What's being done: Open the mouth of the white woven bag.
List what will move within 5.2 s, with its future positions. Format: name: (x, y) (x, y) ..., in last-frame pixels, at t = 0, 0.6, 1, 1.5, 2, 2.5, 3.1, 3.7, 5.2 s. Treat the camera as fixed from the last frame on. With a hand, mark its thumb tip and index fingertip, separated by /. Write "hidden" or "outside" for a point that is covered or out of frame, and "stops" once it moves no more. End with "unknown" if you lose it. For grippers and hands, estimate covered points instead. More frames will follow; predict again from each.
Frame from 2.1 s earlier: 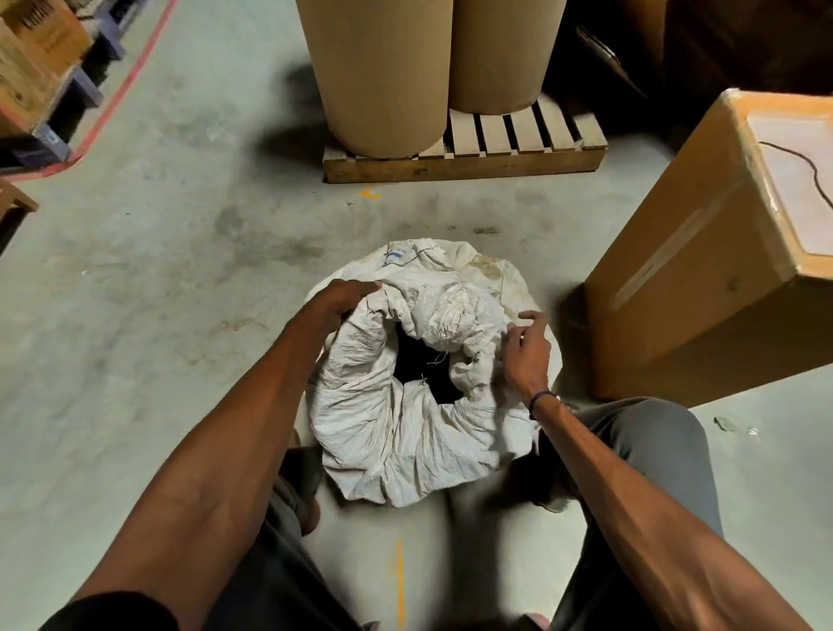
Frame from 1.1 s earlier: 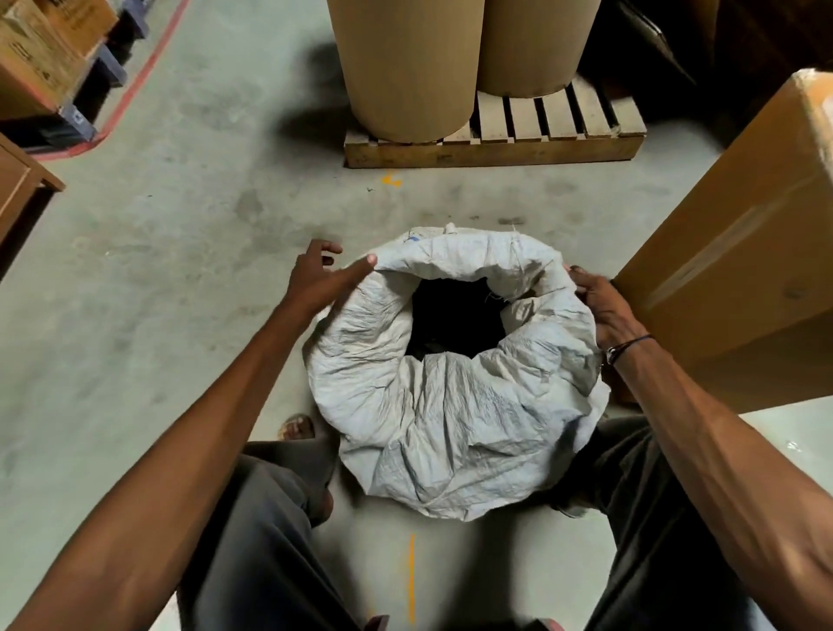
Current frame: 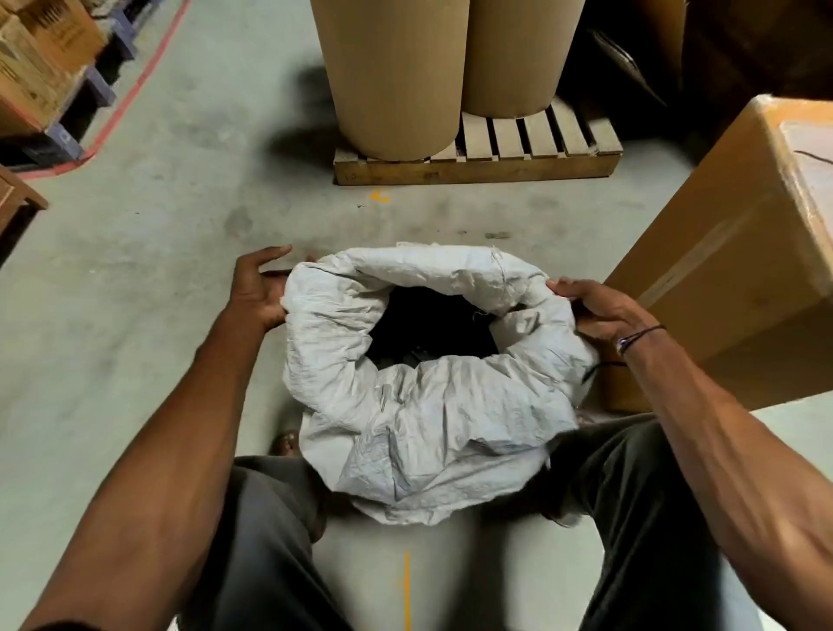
white woven bag: (436, 377) (445, 380) (449, 373) (447, 376) (442, 366) (442, 371) (453, 374) (458, 374) (452, 365)
left hand: (303, 257)/(318, 261) (357, 339)/(342, 300) (360, 330)/(380, 309) (319, 288)/(345, 288) (354, 309)/(353, 285) (332, 292)/(347, 279) (390, 394)/(364, 368) (372, 391)/(368, 363) (321, 337)/(357, 360)
right hand: (531, 292)/(535, 283) (545, 303)/(515, 296) (513, 335)/(526, 274) (547, 306)/(513, 272) (535, 291)/(510, 273) (539, 304)/(519, 266) (529, 317)/(516, 276) (523, 319)/(527, 287) (556, 344)/(548, 344)

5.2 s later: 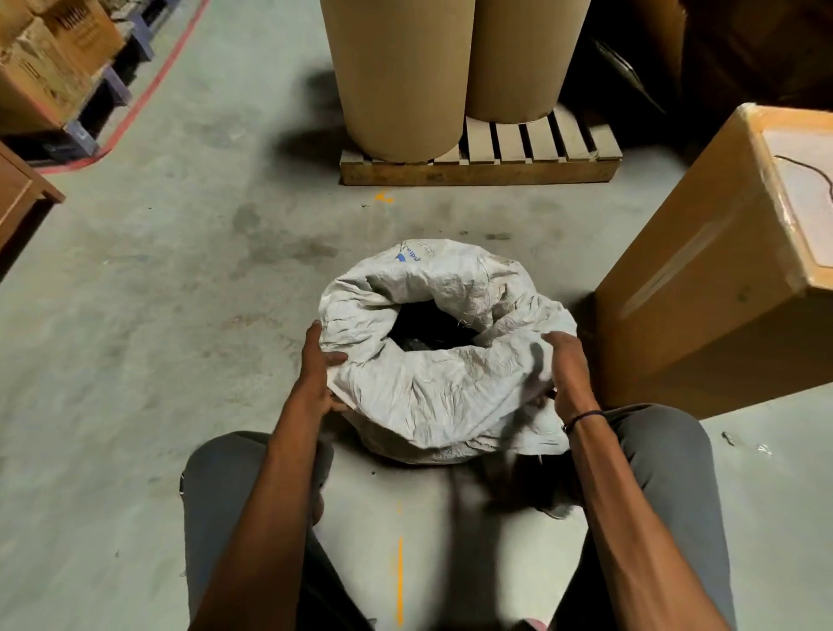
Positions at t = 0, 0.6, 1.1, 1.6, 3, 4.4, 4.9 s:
left hand: (322, 322)/(355, 345) (401, 349)/(399, 338) (399, 265)/(404, 284) (393, 265)/(394, 293) (407, 267)/(410, 265) (381, 323)/(388, 332) (371, 327)/(377, 331)
right hand: (543, 334)/(537, 334) (459, 343)/(455, 323) (480, 255)/(466, 287) (509, 236)/(477, 277) (479, 296)/(495, 317) (491, 325)/(489, 345) (485, 323)/(482, 345)

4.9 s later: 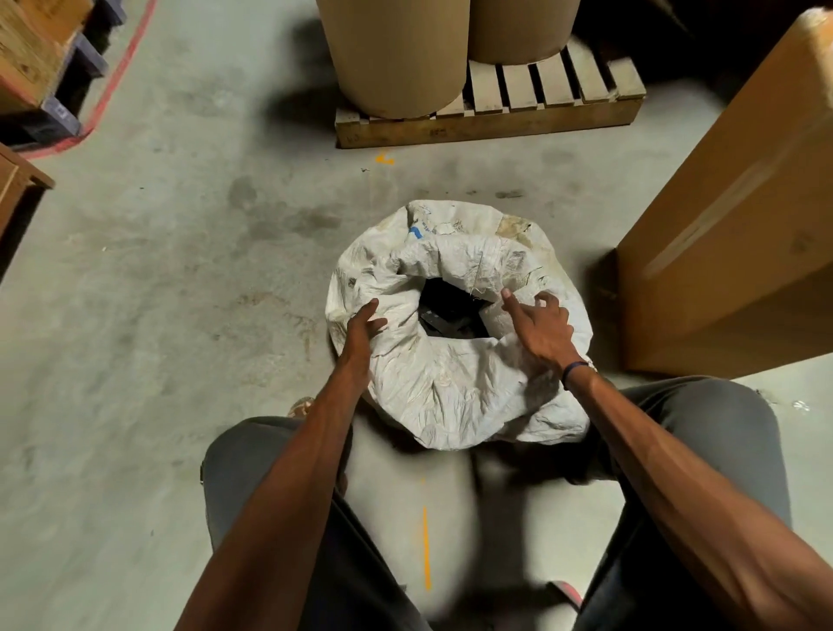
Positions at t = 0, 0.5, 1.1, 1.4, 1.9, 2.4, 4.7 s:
white woven bag: (458, 325) (455, 319) (460, 293) (462, 305) (456, 326) (455, 314) (456, 299)
left hand: (381, 304)/(386, 307) (377, 286)/(387, 291) (315, 227)/(328, 243) (330, 240)/(354, 257) (410, 317)/(434, 345) (350, 284)/(383, 312) (397, 198)/(392, 213)
right hand: (504, 293)/(501, 316) (545, 246)/(520, 291) (623, 186)/(556, 238) (619, 202)/(556, 245) (487, 287)/(473, 322) (476, 234)/(474, 244) (511, 191)/(501, 241)

